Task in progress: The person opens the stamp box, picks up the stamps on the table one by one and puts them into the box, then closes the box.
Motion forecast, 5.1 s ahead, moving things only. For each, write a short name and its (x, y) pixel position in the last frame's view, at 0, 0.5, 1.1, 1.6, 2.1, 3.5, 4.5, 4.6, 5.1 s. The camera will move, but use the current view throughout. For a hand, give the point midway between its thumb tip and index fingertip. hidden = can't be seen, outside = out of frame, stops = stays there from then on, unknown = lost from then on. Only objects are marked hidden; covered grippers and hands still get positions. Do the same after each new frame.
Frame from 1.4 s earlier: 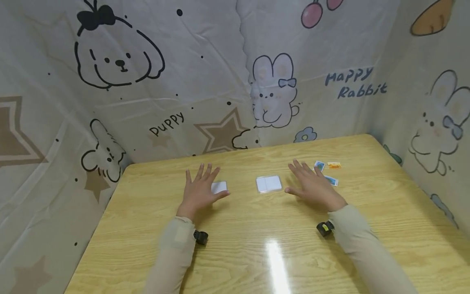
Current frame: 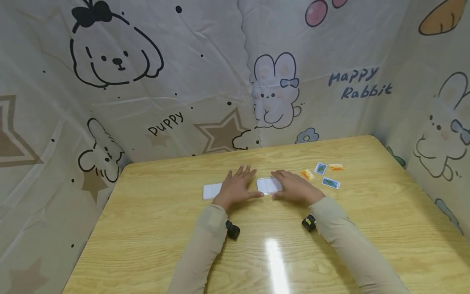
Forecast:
clear plastic box lid: (269, 185) (270, 185) (269, 185) (270, 186) (270, 185) (276, 220) stops
right hand: (270, 182) (268, 182) (269, 184) (269, 183) (273, 184) (277, 217) (273, 207) (271, 204) (255, 195)

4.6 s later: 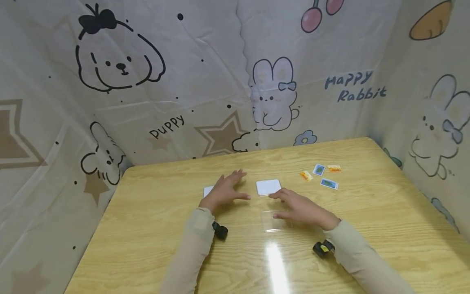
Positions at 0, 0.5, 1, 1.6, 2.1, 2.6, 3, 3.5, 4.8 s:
clear plastic box lid: (209, 191) (209, 191) (209, 191) (209, 191) (211, 192) (212, 192) (211, 192) (212, 193) (211, 224)
left hand: (248, 184) (225, 184) unknown
right hand: (270, 204) (255, 196) (239, 193) (219, 190) (217, 190) (221, 190) (220, 191) (221, 191) (222, 217)

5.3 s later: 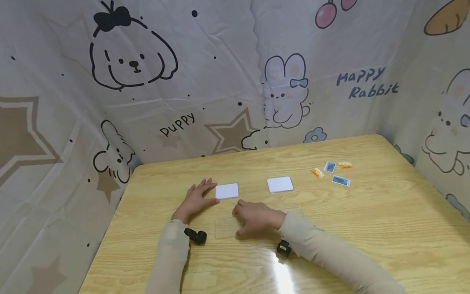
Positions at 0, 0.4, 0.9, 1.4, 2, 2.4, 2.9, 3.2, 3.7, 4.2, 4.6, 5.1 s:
left hand: (218, 190) (218, 190) (218, 190) (220, 186) (243, 175) unknown
right hand: (235, 222) (235, 224) (235, 220) (243, 202) (268, 182) (288, 171) (311, 169) (324, 170) (336, 173) (339, 177) stops

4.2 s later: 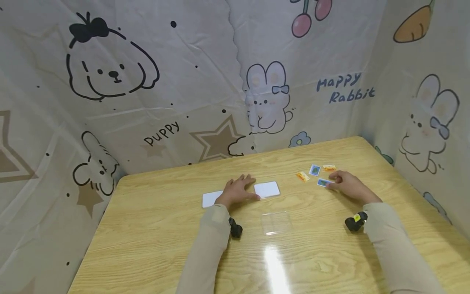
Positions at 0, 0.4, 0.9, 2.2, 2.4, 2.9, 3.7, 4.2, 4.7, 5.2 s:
blue-green stamp: (325, 184) (325, 183) (326, 183) (305, 184) (297, 186) (281, 188) (275, 188) stops
right hand: (324, 180) (324, 182) (324, 182) (306, 184) (298, 186) (283, 189) (278, 190) (277, 190) (274, 187) (271, 186)

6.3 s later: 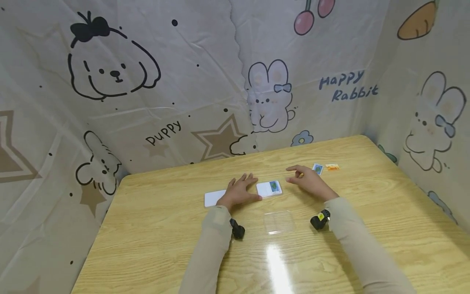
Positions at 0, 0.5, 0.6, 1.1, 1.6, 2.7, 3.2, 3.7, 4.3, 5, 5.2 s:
blue-green stamp: (318, 169) (318, 169) (318, 169) (317, 169) (317, 169) (310, 171) (284, 178) (268, 186) (267, 187) (264, 188) (264, 189)
right hand: (285, 174) (309, 167) (312, 168) (315, 167) (314, 168) (306, 169) (281, 177) (265, 185) stops

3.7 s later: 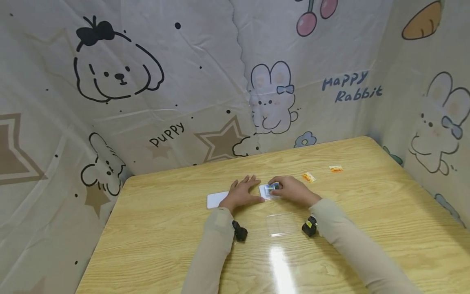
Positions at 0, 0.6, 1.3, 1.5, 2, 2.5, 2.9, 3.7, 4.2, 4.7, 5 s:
orange-yellow stamp: (308, 177) (308, 177) (308, 177) (308, 177) (308, 177) (308, 177) (308, 177) (308, 178) (309, 178) (306, 179) (295, 177)
right hand: (268, 187) (265, 188) (264, 189) (266, 187) (288, 175) (304, 175) (304, 175) (305, 177) (305, 179) (302, 179) (291, 178)

